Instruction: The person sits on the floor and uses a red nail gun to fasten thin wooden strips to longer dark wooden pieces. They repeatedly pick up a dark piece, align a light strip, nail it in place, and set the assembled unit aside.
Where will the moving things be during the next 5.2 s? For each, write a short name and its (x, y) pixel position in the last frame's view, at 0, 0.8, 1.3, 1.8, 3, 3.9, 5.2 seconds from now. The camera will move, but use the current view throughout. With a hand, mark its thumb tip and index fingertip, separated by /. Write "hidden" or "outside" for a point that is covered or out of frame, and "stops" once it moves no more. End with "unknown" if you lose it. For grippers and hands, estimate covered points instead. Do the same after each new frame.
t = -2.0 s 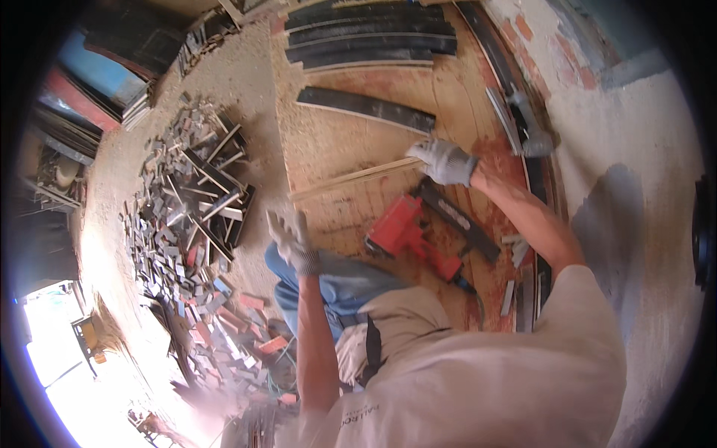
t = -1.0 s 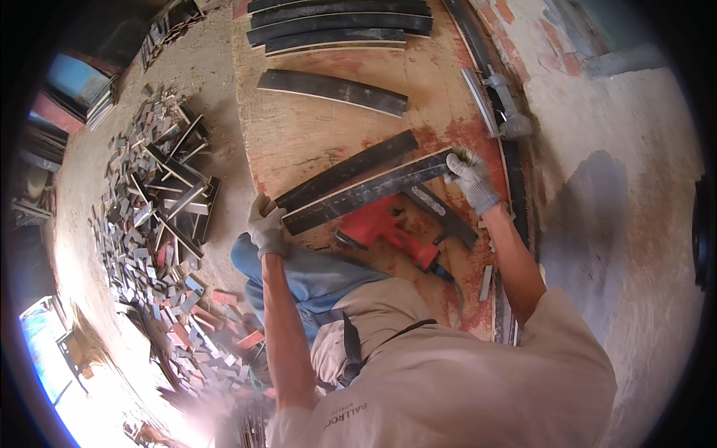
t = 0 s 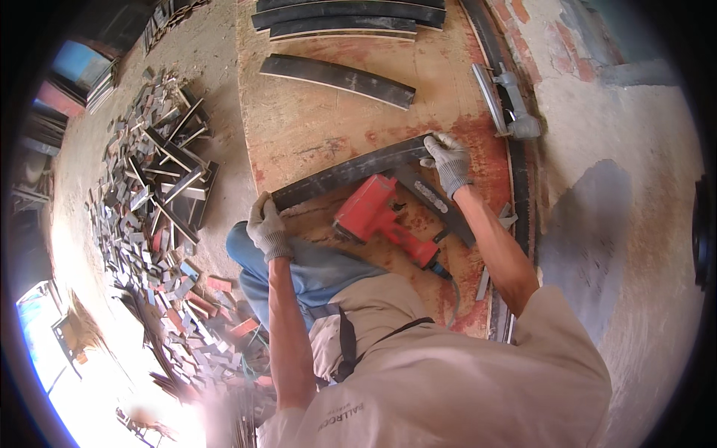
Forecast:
dark wooden strip: (350, 166) (340, 165) (345, 165) (341, 166) (342, 165) (330, 128) (330, 128)
dark wooden strip: (353, 172) (345, 175) (350, 177) (347, 178) (347, 176) (337, 139) (344, 177)
dark wooden strip: (338, 77) (338, 77) (338, 77) (338, 77) (338, 77) (338, 77) (326, 161)
left hand: (273, 197)/(267, 192) (272, 205)/(260, 200) (271, 208)/(261, 207) (272, 209)/(261, 207) (269, 206)/(257, 207) (256, 165)/(245, 156) (257, 215)/(242, 197)
right hand: (430, 136)/(429, 133) (417, 140)/(418, 136) (418, 145)/(420, 140) (421, 146)/(423, 139) (417, 142)/(418, 136) (418, 115)/(418, 109) (399, 151)/(396, 140)

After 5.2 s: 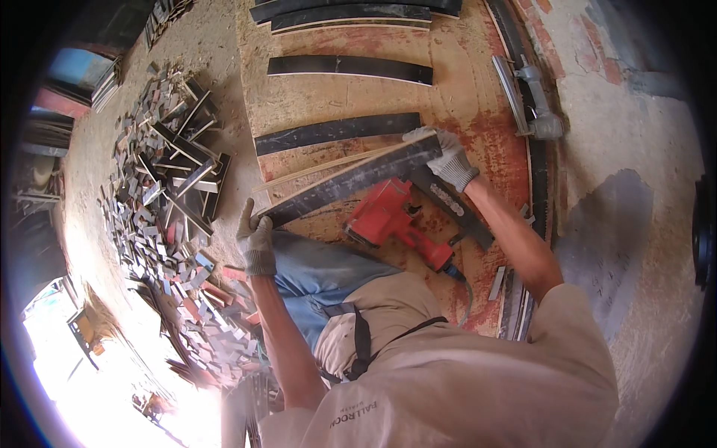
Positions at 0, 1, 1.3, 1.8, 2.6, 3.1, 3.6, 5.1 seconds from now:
red nail gun: (398, 220) (398, 220) (398, 220) (398, 220) (398, 220) (398, 220) (398, 220) (484, 159)
dark wooden strip: (353, 179) (347, 171) (347, 172) (346, 176) (347, 174) (346, 173) (347, 173) (351, 165)
dark wooden strip: (334, 165) (343, 160) (343, 160) (343, 162) (343, 161) (341, 160) (343, 155) (348, 150)
left hand: (266, 220)/(250, 202) (265, 197)/(259, 192) (264, 199)/(256, 194) (264, 203)/(256, 199) (265, 205)/(256, 201) (266, 205)/(257, 202) (301, 183)/(287, 171) (341, 158)/(341, 155)
right hand: (410, 151)/(407, 139) (422, 144)/(422, 136) (422, 145)/(422, 136) (422, 149)/(424, 138) (420, 143)/(423, 138) (421, 142)/(422, 132) (420, 139)/(421, 133) (475, 195)/(482, 208)

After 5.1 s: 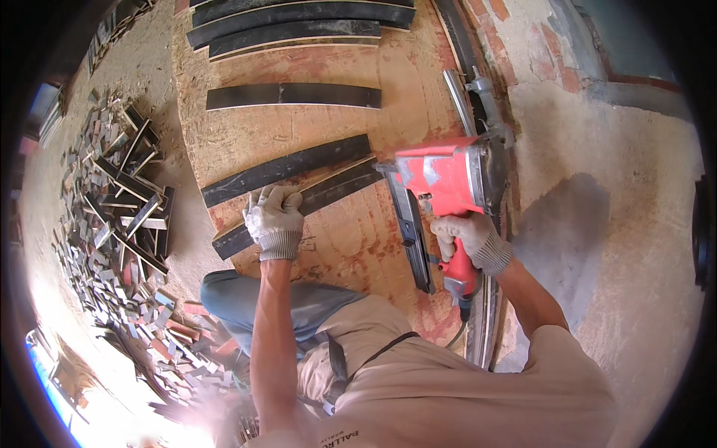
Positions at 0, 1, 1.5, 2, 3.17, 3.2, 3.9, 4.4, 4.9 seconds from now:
red nail gun: (446, 196) (427, 195) (414, 197) (435, 196) (429, 213) (431, 216) (432, 228) (428, 222) (415, 234)
dark wooden strip: (305, 202) (298, 206) (292, 209) (297, 205) (328, 199) (336, 195) (361, 197) stops
dark wooden strip: (301, 190) (296, 195) (289, 199) (294, 195) (320, 188) (328, 184) (351, 186) stops
left hand: (294, 196)/(293, 192) (296, 193)/(294, 192) (296, 193)/(295, 192) (295, 192)/(294, 192) (254, 241)/(250, 237) (259, 237)/(257, 233) (295, 237)/(301, 238) stops
right hand: (435, 225)/(443, 238) (422, 225)/(423, 236) (407, 232)/(413, 245) (424, 228)/(427, 237) (418, 237)/(421, 250) (421, 238)/(423, 251) (423, 253)/(427, 265) (420, 248)/(424, 257) (414, 266)/(403, 245)

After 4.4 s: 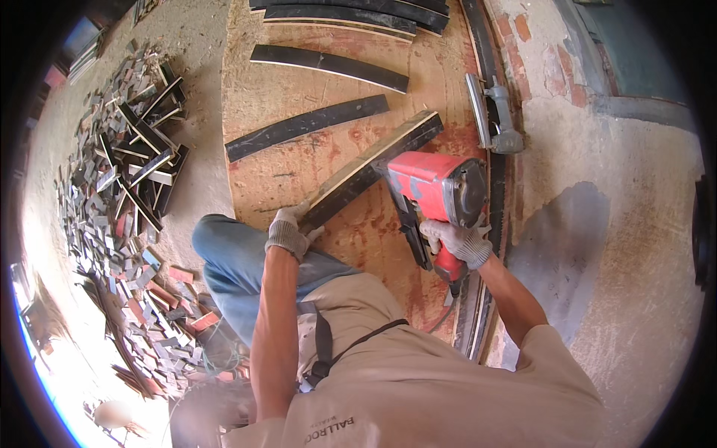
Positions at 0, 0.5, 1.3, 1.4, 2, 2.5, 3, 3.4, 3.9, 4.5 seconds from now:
red nail gun: (435, 200) (420, 210) (394, 221) (398, 222) (394, 242) (372, 241) stops
dark wooden strip: (307, 123) (307, 123) (307, 123) (307, 123) (307, 123) (307, 123) (310, 121) (324, 171) (321, 171) (323, 181)
dark wooden strip: (373, 171) (370, 170) (369, 166) (369, 166) (347, 172) (117, 176) hidden hidden hidden hidden
dark wooden strip: (365, 160) (363, 160) (362, 157) (362, 156) (338, 161) (117, 169) hidden hidden hidden hidden
dark wooden strip: (330, 63) (330, 63) (330, 63) (330, 63) (330, 63) (330, 63) (332, 57) (315, 142) (319, 159) (319, 159)
left hand: (301, 200)/(307, 203) (301, 200)/(308, 202) (303, 196)/(310, 200) (303, 197)/(309, 200) (274, 210)/(281, 204) (208, 189)/(189, 178) (245, 164)/(239, 152) (249, 195)/(245, 185) (251, 196)/(240, 185) (243, 192)/(218, 185)
right hand: (424, 223)/(427, 234) (416, 240)/(408, 219) (392, 254)/(387, 235) (393, 255)/(387, 235) (390, 265)/(397, 229) (378, 225)/(388, 219) (397, 94)/(397, 80) (392, 131)/(392, 122) (393, 145)/(409, 144) (399, 162)/(400, 157)

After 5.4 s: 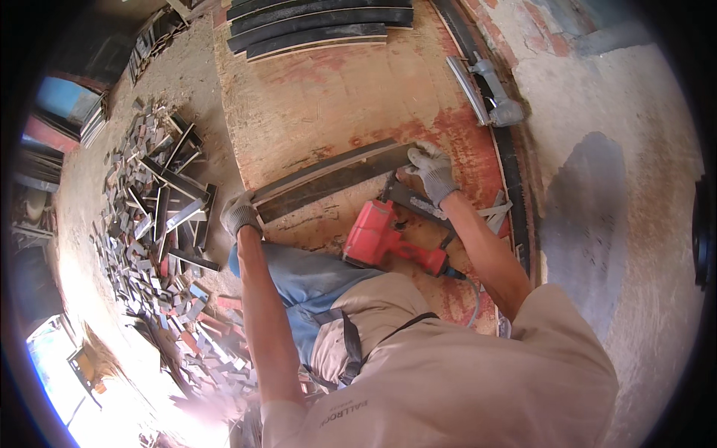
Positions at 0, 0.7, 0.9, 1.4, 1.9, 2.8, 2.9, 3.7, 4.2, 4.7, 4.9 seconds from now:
red nail gun: (388, 239) (388, 239) (388, 239) (388, 239) (388, 239) (388, 239) (388, 239) (389, 239) (450, 159) (446, 154) (433, 157)
dark wooden strip: (323, 169) (318, 171) (325, 179) (328, 171) (328, 163) (331, 166) (323, 159) (329, 149) (325, 156) (320, 157) (319, 160)
left hand: (249, 193)/(244, 198) (257, 203)/(240, 200) (264, 214)/(248, 211) (264, 220)/(257, 220) (263, 223)/(255, 222) (285, 199)/(275, 193) (312, 186)/(304, 180) (322, 179)/(318, 180) stops
right hand: (406, 148)/(404, 142) (394, 146)/(394, 142) (401, 150)/(401, 145) (402, 152)/(403, 146) (399, 154)/(401, 147) (395, 148)/(398, 149) (395, 148)/(398, 149) (392, 261)/(405, 220) (448, 192)/(450, 205) (443, 187)/(440, 194) (433, 191)/(438, 202)

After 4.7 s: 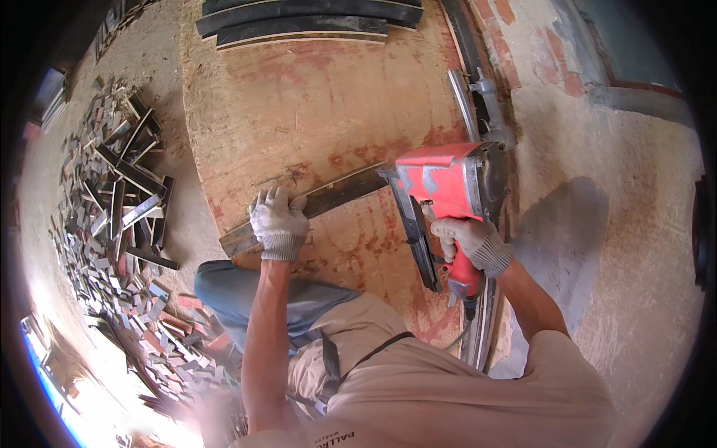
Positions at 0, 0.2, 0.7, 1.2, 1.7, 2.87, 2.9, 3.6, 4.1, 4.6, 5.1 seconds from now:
red nail gun: (446, 198) (432, 200) (414, 206) (418, 214) (428, 231) (399, 246) (401, 245) (394, 258) (360, 244) (367, 250) (367, 250)
dark wooden strip: (309, 204) (306, 206) (296, 212) (295, 214) (355, 212) (365, 207) (365, 206) (353, 210) (98, 207) hidden hidden
dark wooden strip: (306, 194) (304, 196) (293, 202) (291, 204) (351, 196) (358, 192) (358, 191) (345, 195) (99, 197) hidden hidden
bunch of dark wooden strips: (301, 29) (301, 29) (301, 29) (301, 29) (301, 29) (301, 29) (301, 29) (301, 29) (301, 29) (312, 25) (294, 59)
left hand: (300, 198)/(294, 201) (301, 198)/(294, 200) (301, 197)/(294, 198) (237, 210)/(228, 224) (282, 227)/(287, 230) (302, 223)/(305, 223) (302, 222)/(306, 224) (306, 239)/(285, 217) (231, 229)/(214, 215) (303, 213)/(285, 188) (301, 216)/(280, 187)
right hand: (434, 227)/(429, 231) (423, 230)/(426, 240) (408, 235)/(408, 244) (406, 234)/(407, 245) (415, 255)/(417, 267) (386, 273)/(385, 262) (387, 273)/(386, 262) (386, 285)/(388, 257) (360, 261)/(375, 238) (373, 31)/(378, 15) (359, 86)/(360, 66)

